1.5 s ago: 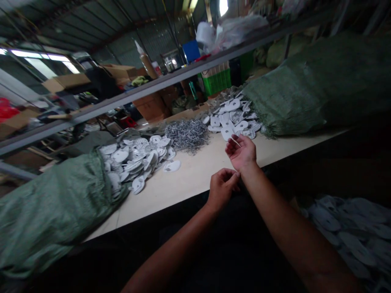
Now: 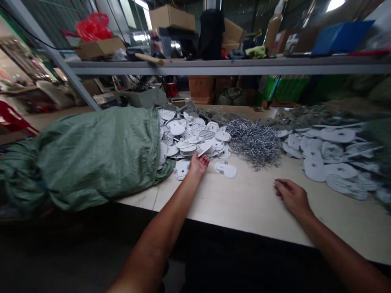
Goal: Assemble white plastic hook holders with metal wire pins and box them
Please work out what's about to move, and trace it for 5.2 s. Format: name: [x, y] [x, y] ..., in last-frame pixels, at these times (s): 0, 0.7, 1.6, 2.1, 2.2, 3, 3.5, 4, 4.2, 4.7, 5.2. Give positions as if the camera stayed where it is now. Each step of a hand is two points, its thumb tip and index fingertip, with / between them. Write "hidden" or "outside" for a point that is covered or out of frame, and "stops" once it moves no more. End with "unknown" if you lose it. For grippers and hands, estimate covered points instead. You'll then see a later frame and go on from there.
white ribbed plastic base plate: [205, 148] [199, 180] [205, 183] [207, 184] [207, 185] [207, 180] [206, 181] [206, 181] [207, 181] [209, 193] [235, 214]
white smooth plastic cover plate: [315, 168] [315, 168] [315, 168] [315, 168] [315, 168] [315, 168] [315, 168] [315, 170] [317, 175] [307, 183] [296, 197]
left hand: [198, 152]/[203, 152] [190, 170]/[193, 167] [198, 173]/[198, 172] [201, 174]/[199, 175] [201, 175]/[199, 176] [202, 172]/[199, 171] [202, 172]/[198, 169] unknown
right hand: [275, 183]/[274, 182] [276, 190]/[274, 188] [276, 181]/[274, 182] [281, 160]/[281, 157] [279, 163]/[278, 160] [289, 155]/[284, 161] [286, 158]/[287, 156] [301, 165]/[307, 160] [302, 171]/[305, 163] [298, 187]/[298, 169] [290, 208]/[292, 182]

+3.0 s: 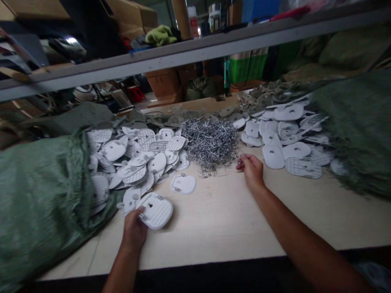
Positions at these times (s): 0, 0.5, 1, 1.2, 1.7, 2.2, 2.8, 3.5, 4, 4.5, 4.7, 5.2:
white ribbed plastic base plate: [155, 211] [152, 214] [152, 214] [152, 214] [148, 239] [175, 262] [172, 265] [173, 249] [168, 263] [164, 271] [164, 266] [190, 236]
white smooth plastic cover plate: [273, 155] [273, 155] [273, 158] [275, 164] [264, 181] [254, 200] [234, 212] [205, 235] [200, 244] [196, 246] [190, 244] [199, 224]
right hand: [241, 154]/[240, 159] [240, 156]/[243, 151] [260, 156]/[266, 147] [261, 163]/[264, 151] [256, 187]/[254, 166] [250, 216]/[250, 183] [231, 229]/[231, 193] [202, 260]/[200, 214] [195, 284]/[200, 218] [190, 290]/[192, 221] [184, 287]/[185, 218] [210, 233]/[191, 216]

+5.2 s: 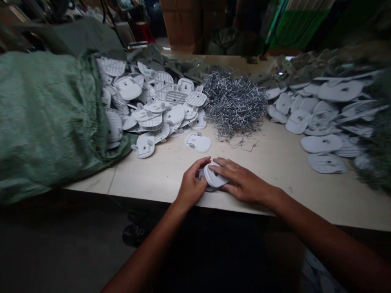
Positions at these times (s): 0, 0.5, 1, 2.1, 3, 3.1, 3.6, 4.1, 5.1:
white ribbed plastic base plate: [209, 181] [218, 170] [224, 171] [224, 171] [224, 171] [224, 171] [224, 171] [228, 172] [231, 171]
white smooth plastic cover plate: [216, 175] [220, 160] [225, 162] [225, 162] [225, 162] [225, 162] [225, 162] [229, 163] [231, 164]
bent metal wire spring: [249, 146] [252, 144] [247, 177] [224, 187] [222, 185] [225, 186] [225, 185] [228, 180] hidden
left hand: [210, 177]/[209, 159] [215, 175]/[216, 156] [236, 190]/[242, 178] [222, 185]/[221, 189] [220, 182]/[217, 176] [221, 183]/[218, 178] [220, 180]/[215, 162] [218, 175]/[224, 165] [218, 175]/[223, 167]
right hand: [224, 185]/[210, 167] [256, 144]/[257, 139] [251, 176]/[253, 176] [228, 183]/[228, 183] [228, 179]/[232, 181] [229, 179]/[235, 181] [232, 180]/[237, 179] [238, 176]/[244, 173] [243, 171]/[236, 163]

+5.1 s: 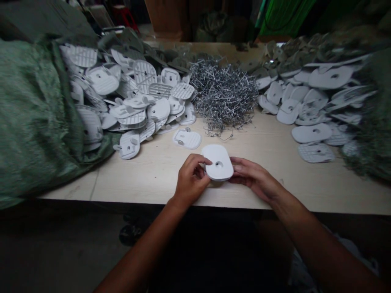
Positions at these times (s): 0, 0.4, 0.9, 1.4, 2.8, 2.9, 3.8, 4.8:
white ribbed plastic base plate: [217, 170] [232, 172] hidden hidden hidden hidden hidden hidden
white smooth plastic cover plate: [218, 162] [233, 167] hidden hidden hidden hidden hidden hidden
white ribbed plastic base plate: [187, 138] [187, 138] [188, 140] [185, 157] [183, 155] [182, 156] [183, 155] [181, 157]
left hand: [208, 173]/[212, 164] [203, 172]/[204, 152] [184, 148]/[183, 141] [183, 151]/[180, 152] [179, 147]/[170, 144] [179, 147]/[170, 144] [176, 150]/[174, 146] [173, 152]/[171, 143]
right hand: [232, 167]/[226, 159] [236, 179]/[234, 163] unknown

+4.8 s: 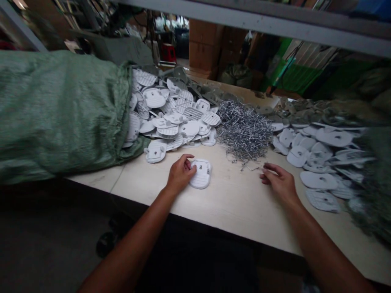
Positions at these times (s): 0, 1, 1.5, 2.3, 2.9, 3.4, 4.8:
white ribbed plastic base plate: [200, 173] [199, 173] [199, 173] [199, 173] [201, 174] [208, 182] [199, 188]
white smooth plastic cover plate: [280, 146] [280, 146] [275, 140] [282, 179] [274, 186] [231, 187] [232, 194]
left hand: [195, 166]/[194, 158] [198, 165]/[195, 159] [197, 165]/[196, 160] [197, 165]/[195, 159] [195, 171]/[190, 172] [211, 181]/[204, 169] [194, 171]/[209, 171]
right hand: [261, 169]/[263, 165] [301, 168]/[309, 162] [271, 145]/[274, 135] [286, 185]/[283, 178] [270, 200]/[267, 175] [228, 189]/[224, 177] [233, 199]/[224, 178]

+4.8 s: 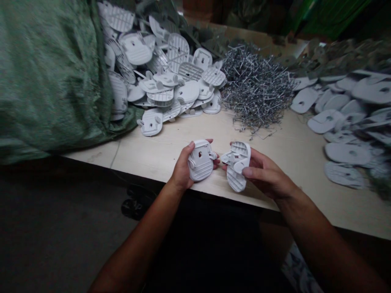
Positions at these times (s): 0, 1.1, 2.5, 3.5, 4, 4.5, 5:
white ribbed plastic base plate: [201, 160] [209, 168] [206, 161] [225, 160] stops
white smooth plastic cover plate: [238, 165] [228, 169] [209, 150] [227, 149] stops
bent metal wire spring: hidden hidden [269, 135] [247, 180] [229, 179] [226, 176] [225, 175]
left hand: [193, 141]/[212, 142] [205, 147]/[219, 144] [198, 155]/[202, 134] [244, 186]/[249, 183] [224, 173]/[224, 176] [224, 175]/[222, 179] [221, 175]/[218, 177]
right hand: [240, 171]/[229, 147] [217, 189]/[227, 149] [274, 135]/[278, 128] [250, 174]/[249, 176] [247, 174]/[246, 175] [231, 174]/[229, 173] [229, 174]/[228, 173]

